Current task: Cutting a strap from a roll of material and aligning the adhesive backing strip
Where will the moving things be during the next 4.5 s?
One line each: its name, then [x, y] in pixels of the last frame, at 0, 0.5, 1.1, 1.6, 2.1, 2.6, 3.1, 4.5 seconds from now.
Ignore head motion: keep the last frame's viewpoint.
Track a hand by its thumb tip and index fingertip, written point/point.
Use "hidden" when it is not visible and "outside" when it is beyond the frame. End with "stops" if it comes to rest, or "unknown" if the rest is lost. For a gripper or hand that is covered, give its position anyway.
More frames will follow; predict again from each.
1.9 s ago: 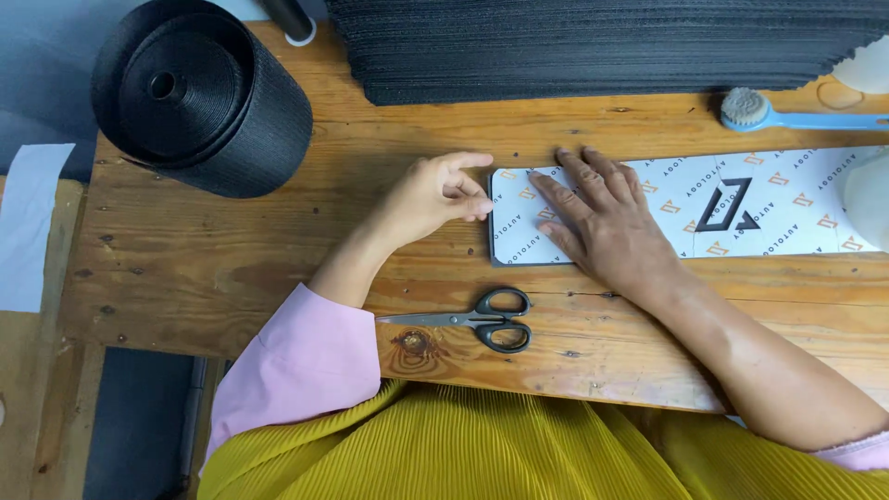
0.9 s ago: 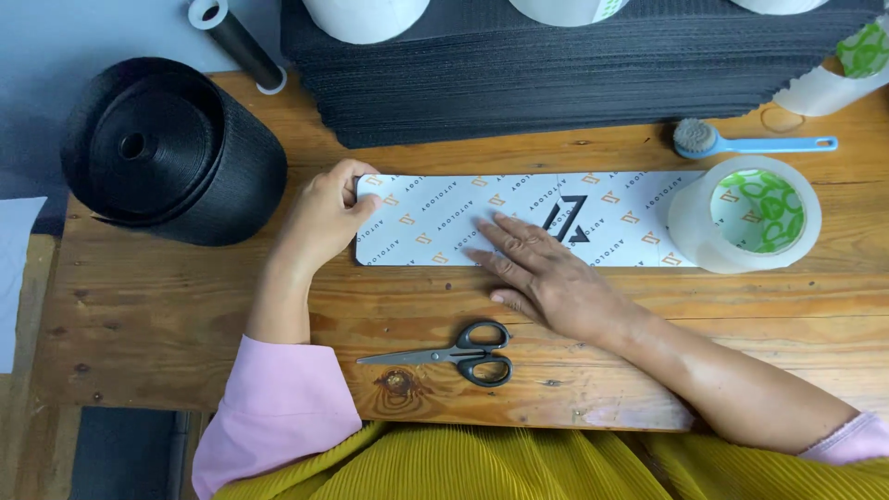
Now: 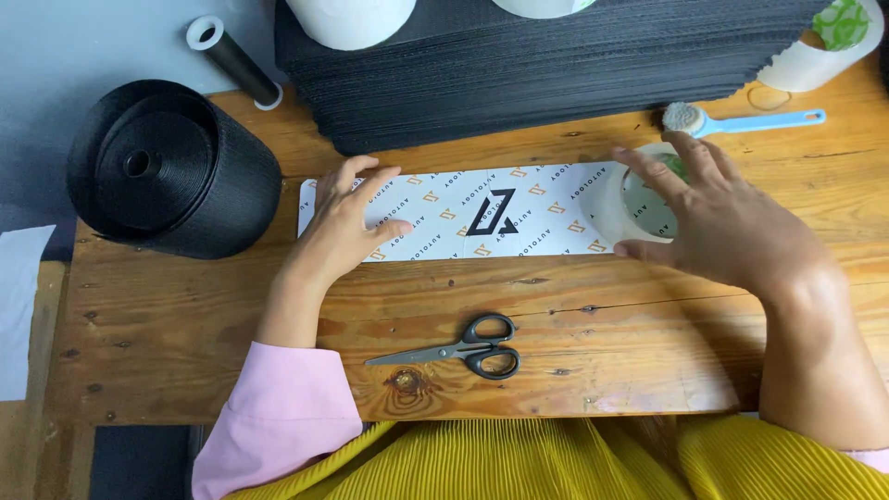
white printed backing strip with black strap: [493, 214] [493, 214] [500, 223] [528, 191] [543, 171] [554, 163] [549, 166] [513, 198]
roll of clear tape: [645, 197] [840, 178] [763, 164] stops
left hand: [406, 228]/[394, 170] [407, 235]/[397, 178] [416, 246]/[401, 195] [407, 191]/[401, 181] [353, 175]/[345, 165] [338, 176]/[333, 162] [327, 177]/[324, 158] [412, 186]/[396, 186]
right hand: [626, 254]/[621, 147] [801, 192]/[848, 112] [593, 216]/[587, 152] [625, 171]/[633, 162] [662, 160]/[671, 148] [680, 151]/[687, 135] [666, 158]/[690, 149] [622, 176]/[635, 172]

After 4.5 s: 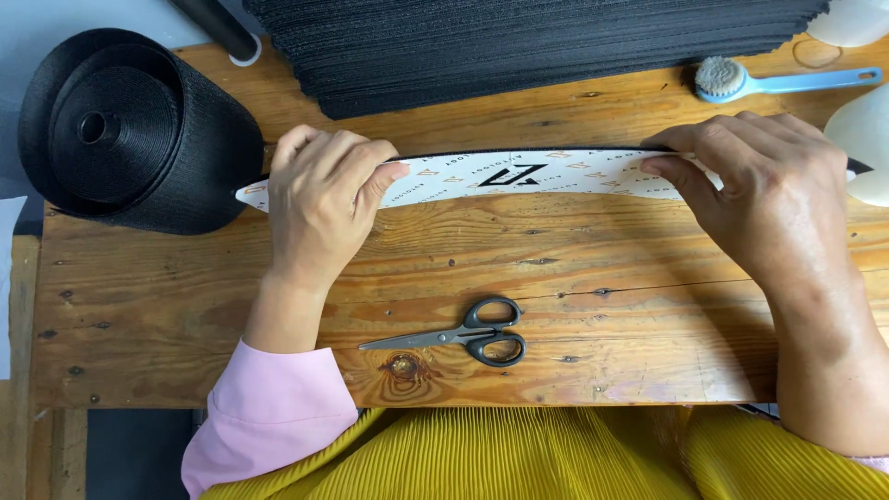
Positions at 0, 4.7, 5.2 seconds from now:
white printed backing strip with black strap: [521, 174] [585, 122] [587, 126]
left hand: [408, 161]/[389, 160] [336, 147]/[332, 165] [336, 157]/[331, 171]

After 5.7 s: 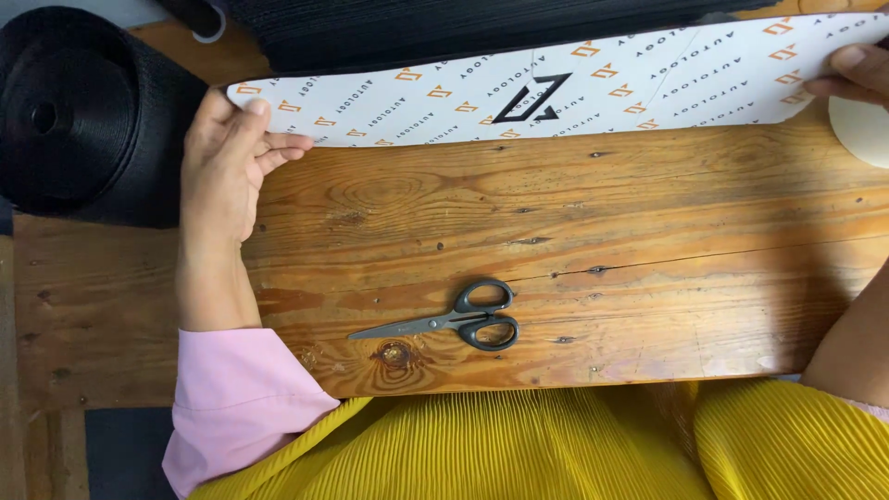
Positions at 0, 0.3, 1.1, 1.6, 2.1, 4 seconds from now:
white printed backing strip with black strap: [536, 94] [517, 93] [505, 92] [500, 108] [506, 112] [540, 113]
left hand: [261, 102]/[260, 108] [249, 97]/[259, 93] [242, 96]/[253, 92] [245, 96]/[259, 111] [255, 101]/[269, 116] [296, 113]/[297, 143]
right hand: [837, 51]/[833, 18] [810, 59]/[815, 29] [801, 65]/[829, 46] [807, 72]/[846, 64] [822, 72]/[830, 79] [827, 71]/[826, 49]

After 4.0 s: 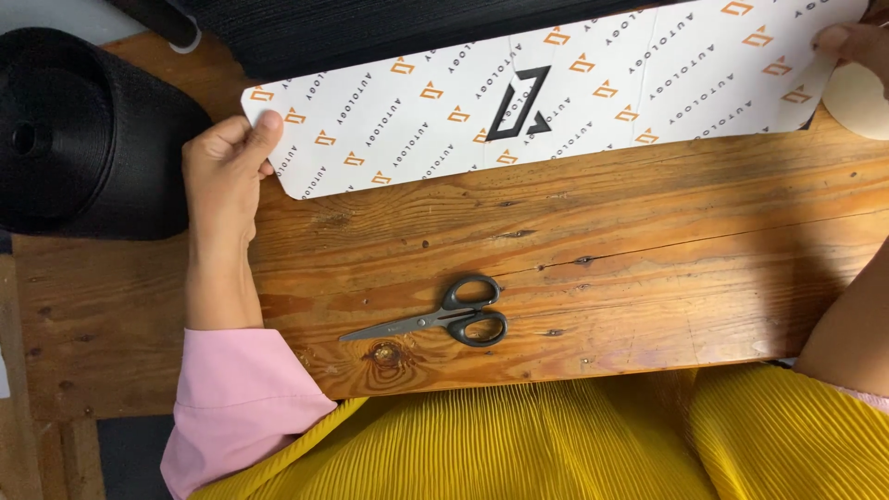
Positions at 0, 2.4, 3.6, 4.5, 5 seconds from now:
white printed backing strip with black strap: [525, 100] [506, 106] [438, 218] [454, 236] [448, 230]
left hand: [274, 114]/[277, 143] [244, 126]/[252, 137] [209, 264]/[213, 268] [617, 133]/[593, 130] [604, 136]/[561, 142]
right hand: [823, 39]/[822, 15] [820, 39]/[821, 30] [658, 130]/[669, 121] [651, 129]/[659, 123] [698, 83]/[677, 90]

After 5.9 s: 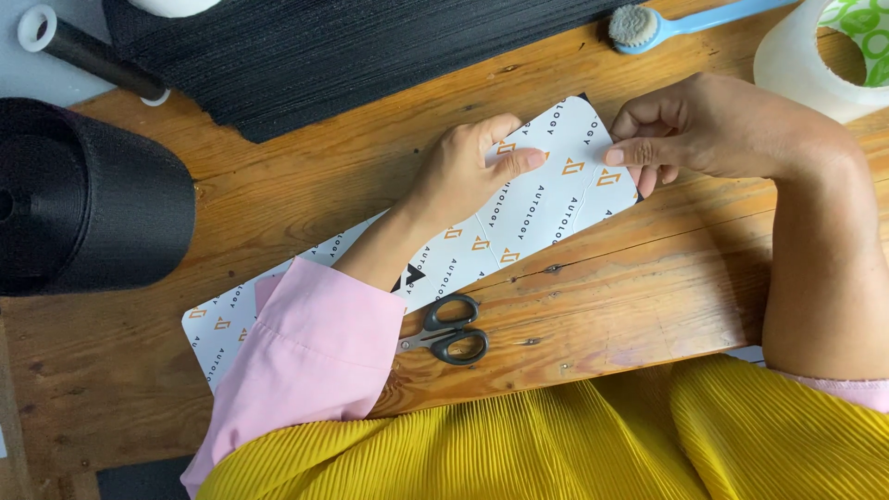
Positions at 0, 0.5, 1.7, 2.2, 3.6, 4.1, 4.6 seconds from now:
white printed backing strip with black strap: [413, 254] [413, 255] [410, 254] [408, 260] [396, 260] [397, 263] [386, 266]
black-handled scissors: [422, 337] [422, 337] [422, 337] [422, 337] [597, 174] [637, 110] [606, 145]
left hand: [542, 152]/[501, 162] [541, 151]/[506, 162] [536, 146]/[497, 158] [534, 150]/[517, 149] [526, 139]/[518, 144] [523, 141]/[505, 151] [500, 139]/[493, 141]
right hand: [610, 160]/[620, 176] [608, 158]/[619, 174] [613, 182]/[647, 198] [500, 304]/[507, 284] [624, 215]/[599, 173] [660, 137]/[690, 137] [630, 166]/[650, 150]

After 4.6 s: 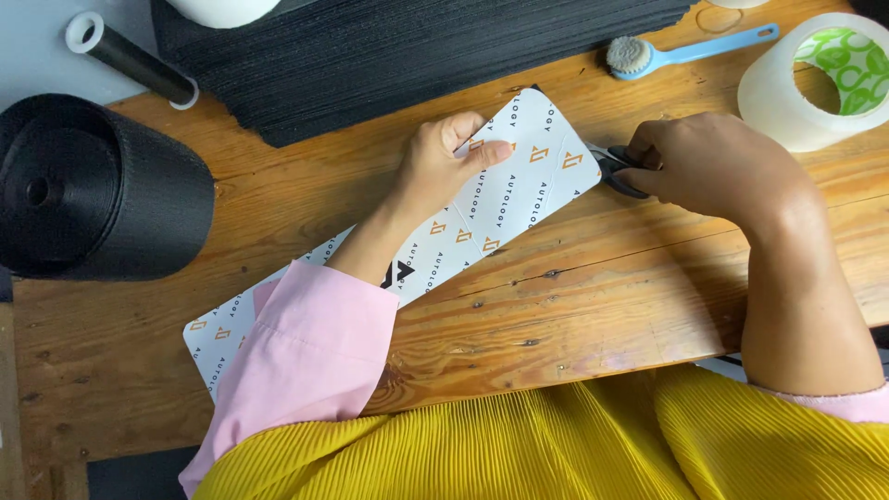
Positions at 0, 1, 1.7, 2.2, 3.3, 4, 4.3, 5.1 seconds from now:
white printed backing strip with black strap: [399, 261] [381, 275] stops
black-handled scissors: [606, 160] [582, 130] [559, 130] [569, 121] [604, 147] [619, 178] [625, 170] [613, 171]
left hand: [509, 147]/[503, 149] [497, 174]/[470, 183] [508, 188]/[489, 185] [509, 178]/[479, 200] [506, 181]/[479, 199] [503, 179]/[491, 197] [504, 179]/[486, 199] [502, 176]/[493, 195]
right hand: [629, 177]/[646, 164] [592, 175]/[600, 155] [555, 169]/[568, 139] [563, 168]/[573, 137] [624, 202]/[616, 191] [636, 231]/[658, 202] [650, 216]/[658, 202] [638, 205]/[639, 207]

